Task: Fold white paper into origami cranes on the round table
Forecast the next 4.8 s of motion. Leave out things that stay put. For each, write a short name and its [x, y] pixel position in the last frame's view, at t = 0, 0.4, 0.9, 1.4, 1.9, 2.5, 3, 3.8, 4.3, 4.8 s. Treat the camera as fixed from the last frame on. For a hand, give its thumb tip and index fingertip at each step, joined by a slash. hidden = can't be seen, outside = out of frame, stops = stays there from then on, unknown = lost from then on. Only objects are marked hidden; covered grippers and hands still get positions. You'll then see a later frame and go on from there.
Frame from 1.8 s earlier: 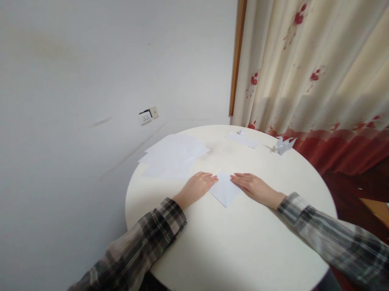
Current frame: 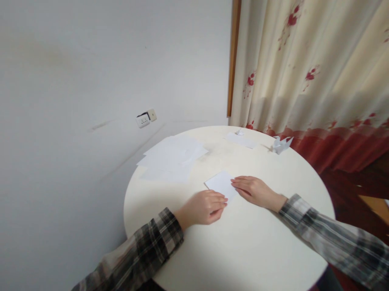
partly folded white paper: [222, 186] [224, 186] [225, 190] [227, 190] [226, 187] [225, 187] [225, 186] [229, 191] [233, 178] [228, 177]
left hand: [223, 210]/[229, 209] [227, 195]/[230, 188] [229, 186]/[229, 173] [224, 187]/[227, 175] [212, 193]/[216, 185] [209, 194]/[212, 185] [207, 193]/[211, 185] [210, 166]/[215, 163] [226, 188]/[235, 186] [236, 189]/[235, 182]
right hand: [239, 191]/[230, 187] [239, 191]/[230, 187] [239, 192]/[229, 188] [240, 190]/[229, 182] [240, 190]/[230, 181] [245, 192]/[235, 186] [251, 196]/[240, 190] [238, 194]/[228, 175] [243, 171]/[236, 166] [239, 177]/[230, 171]

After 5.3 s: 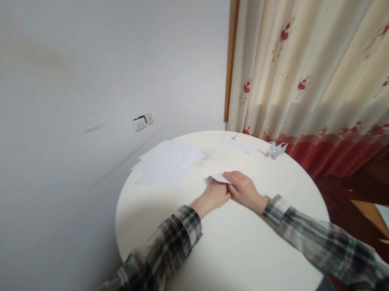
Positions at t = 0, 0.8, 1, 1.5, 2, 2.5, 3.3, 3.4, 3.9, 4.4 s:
partly folded white paper: [220, 179] [230, 186] [229, 186] stops
left hand: [229, 189]/[231, 182] [228, 191]/[232, 184] [224, 187]/[228, 178] [225, 191]/[228, 180] [234, 201]/[232, 185] [233, 202]/[234, 189] [233, 207]/[240, 198] [234, 207]/[240, 199] [235, 214]/[241, 199] [236, 216]/[242, 201]
right hand: [231, 184]/[222, 177] [241, 175]/[239, 172] [244, 179]/[243, 182] [241, 184]/[231, 185] [236, 186]/[233, 187] stops

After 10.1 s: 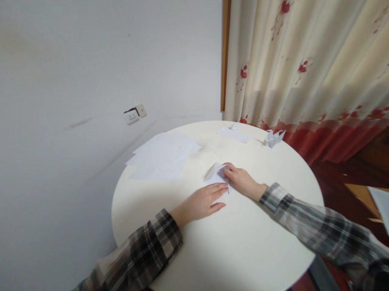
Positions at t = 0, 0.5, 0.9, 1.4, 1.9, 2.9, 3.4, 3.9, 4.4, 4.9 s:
left hand: [226, 206]/[231, 190] [226, 206]/[231, 192] [226, 206]/[232, 192] [227, 206]/[233, 192] [228, 203]/[232, 191] [221, 197]/[225, 193] [221, 196]/[226, 192] [221, 196]/[226, 192] [220, 194]/[225, 193] [217, 190]/[224, 185]

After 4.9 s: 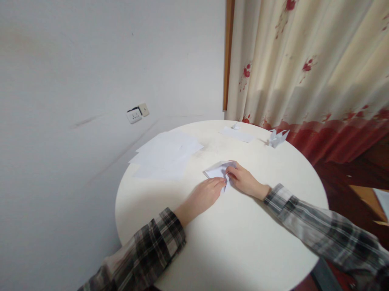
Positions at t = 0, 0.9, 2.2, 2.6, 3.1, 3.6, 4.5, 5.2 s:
left hand: [220, 189]/[227, 185] [222, 195]/[229, 187] [222, 197]/[226, 187] [222, 197]/[227, 188] [222, 197]/[227, 188] [221, 197]/[226, 187] [223, 196]/[231, 189] [223, 198]/[230, 193]

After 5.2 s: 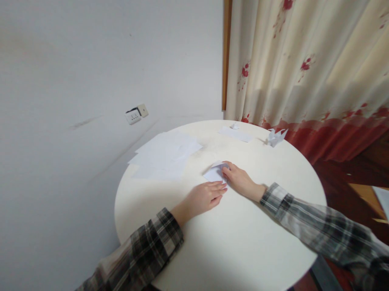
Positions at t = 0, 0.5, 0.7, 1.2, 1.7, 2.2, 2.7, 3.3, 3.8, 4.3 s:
left hand: [221, 197]/[228, 192] [219, 194]/[227, 184] [220, 194]/[229, 191] [219, 194]/[228, 189] [220, 195]/[228, 189] [220, 194]/[229, 190] [219, 193]/[228, 187] [218, 195]/[227, 194] stops

